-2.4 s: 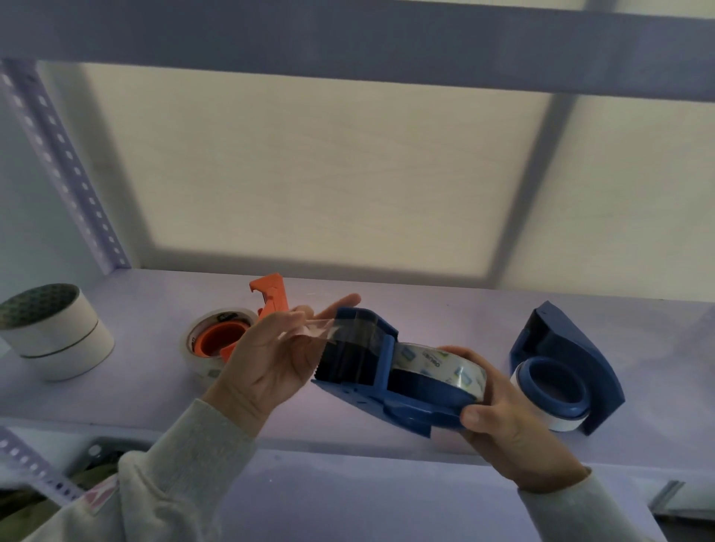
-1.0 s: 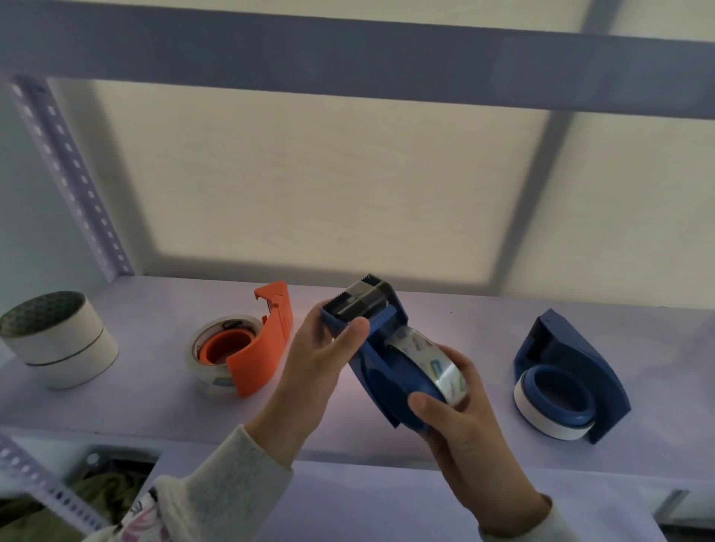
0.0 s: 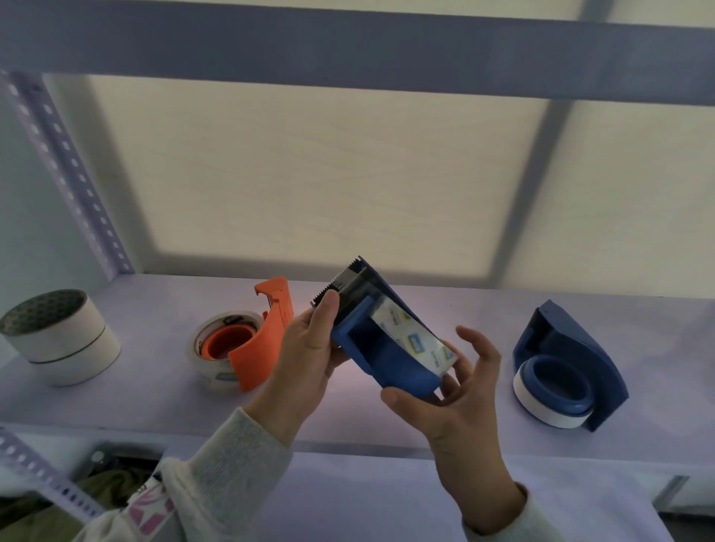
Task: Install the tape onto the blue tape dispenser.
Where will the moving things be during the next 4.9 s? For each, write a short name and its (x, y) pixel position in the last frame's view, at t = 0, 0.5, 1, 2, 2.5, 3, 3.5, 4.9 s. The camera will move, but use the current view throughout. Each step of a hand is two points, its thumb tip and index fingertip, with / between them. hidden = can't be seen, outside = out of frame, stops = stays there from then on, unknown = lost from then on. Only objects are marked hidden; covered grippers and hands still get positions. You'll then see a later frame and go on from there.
blue tape dispenser: (378, 335) (383, 337) (385, 327) (383, 325) (396, 333) (391, 329) (386, 330) (363, 339)
narrow clear tape roll: (411, 338) (413, 342) (421, 354) (393, 343) (391, 353) (380, 345) (378, 360) hidden
left hand: (340, 291)/(361, 293) (312, 287)/(358, 297) (423, 351)/(378, 306) (375, 346)/(392, 320) (385, 371)/(385, 352) (401, 373)/(383, 329) (405, 383)/(380, 331) (533, 310)/(498, 256)
right hand: (377, 408)/(449, 326) (380, 404)/(439, 338) (373, 402)/(435, 335) (389, 364)/(428, 300) (413, 346)/(442, 299) (419, 347)/(418, 312) (400, 357)/(416, 307) (579, 322)/(592, 280)

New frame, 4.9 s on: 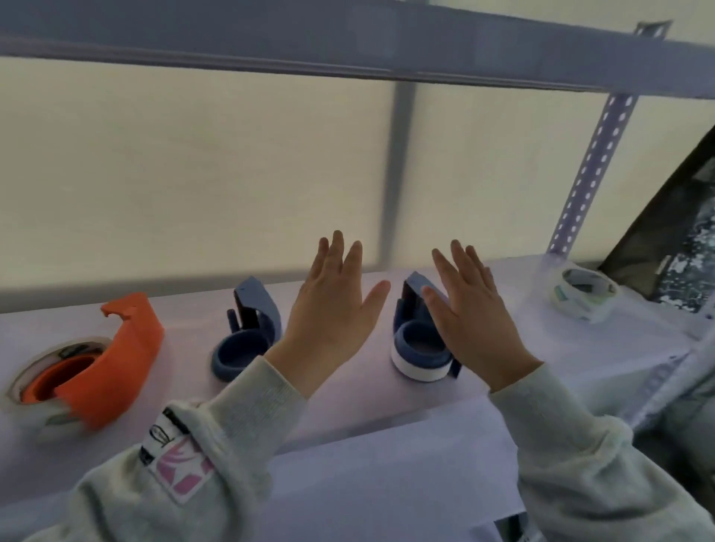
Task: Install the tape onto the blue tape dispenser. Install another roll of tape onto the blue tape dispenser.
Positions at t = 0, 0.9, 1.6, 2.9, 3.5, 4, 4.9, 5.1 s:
empty white tape core: (420, 360) (420, 360) hidden (429, 355) (401, 284) outside outside outside
wide clear tape roll: (584, 294) (604, 287) (346, 291) (329, 349) stops
left hand: (386, 278)/(355, 234) (589, 270)/(591, 274) (319, 305)/(322, 277) (433, 309)/(432, 317) (387, 292)/(402, 269) outside outside outside
right hand: (428, 283)/(436, 246) (623, 273)/(594, 272) (368, 308)/(364, 269) (445, 345)/(460, 326) (437, 308)/(430, 268) outside outside outside

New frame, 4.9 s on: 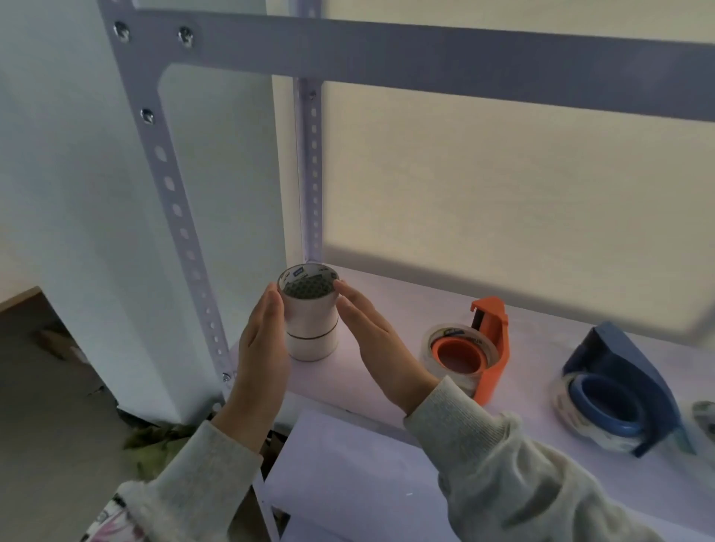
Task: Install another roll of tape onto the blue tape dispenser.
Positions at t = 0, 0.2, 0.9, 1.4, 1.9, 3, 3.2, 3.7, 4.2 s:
blue tape dispenser: (620, 389) (620, 389) (620, 389) (620, 389) (620, 389) (621, 379) (596, 366) (604, 378) (604, 378)
wide clear tape roll: (699, 434) (699, 434) (699, 434) (699, 434) outside outside outside outside outside
left hand: (278, 292)/(289, 269) (273, 287)/(265, 271) outside outside outside (642, 405)/(645, 429) (627, 395)/(610, 411) outside outside
right hand: (336, 303)/(332, 284) (334, 300)/(338, 275) outside outside outside outside outside outside outside

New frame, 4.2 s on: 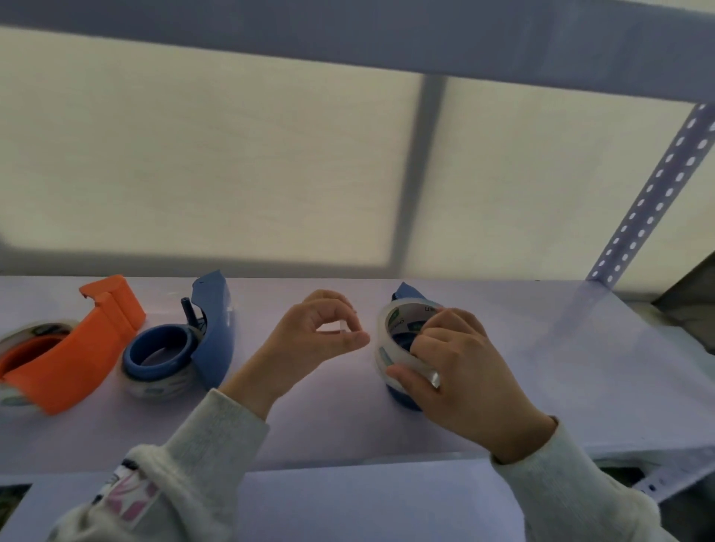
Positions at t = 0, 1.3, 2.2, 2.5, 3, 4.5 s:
blue tape dispenser: (410, 335) (410, 335) (378, 402) stops
wide clear tape roll: (411, 341) (435, 366) (410, 376) (408, 378) (413, 387) (416, 403)
left hand: (371, 338)/(358, 333) (394, 374)/(381, 368) (373, 340)/(356, 341) (356, 345)/(340, 346) (364, 339)/(343, 343) (354, 354)/(350, 322)
right hand: (391, 361)/(423, 369) (413, 391)/(440, 328) (421, 403)/(412, 366) (423, 436)/(419, 365) (425, 448)/(430, 381) (414, 472)/(437, 375)

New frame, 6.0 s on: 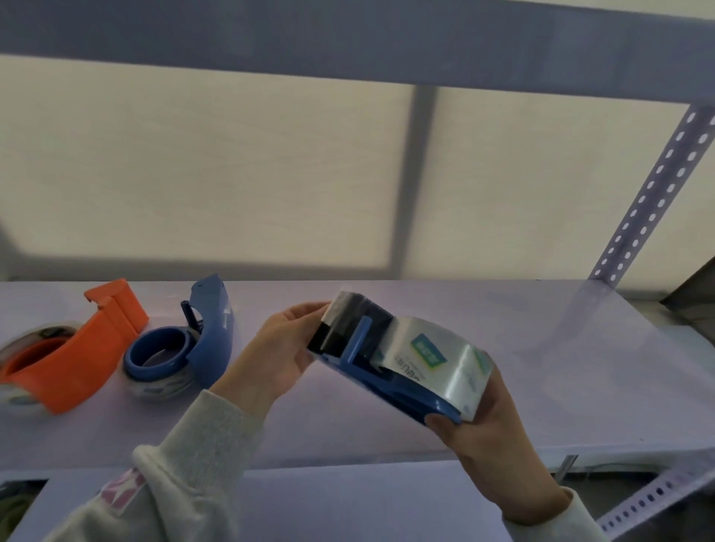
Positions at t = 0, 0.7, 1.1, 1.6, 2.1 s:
blue tape dispenser: (188, 340) (188, 340) (188, 340) (190, 335) (217, 331)
blue tape dispenser: (378, 367) (354, 318) (335, 317) stops
wide clear tape roll: (433, 365) (346, 345) (327, 345) stops
left hand: (340, 310)/(340, 311) (329, 360)/(334, 337) (307, 363)/(295, 326) (171, 337)/(166, 317) (200, 342)/(208, 313)
right hand: (420, 426)/(436, 362) (327, 403)/(349, 344) (323, 366)/(341, 321) (340, 342)/(351, 308) (340, 339)/(353, 308)

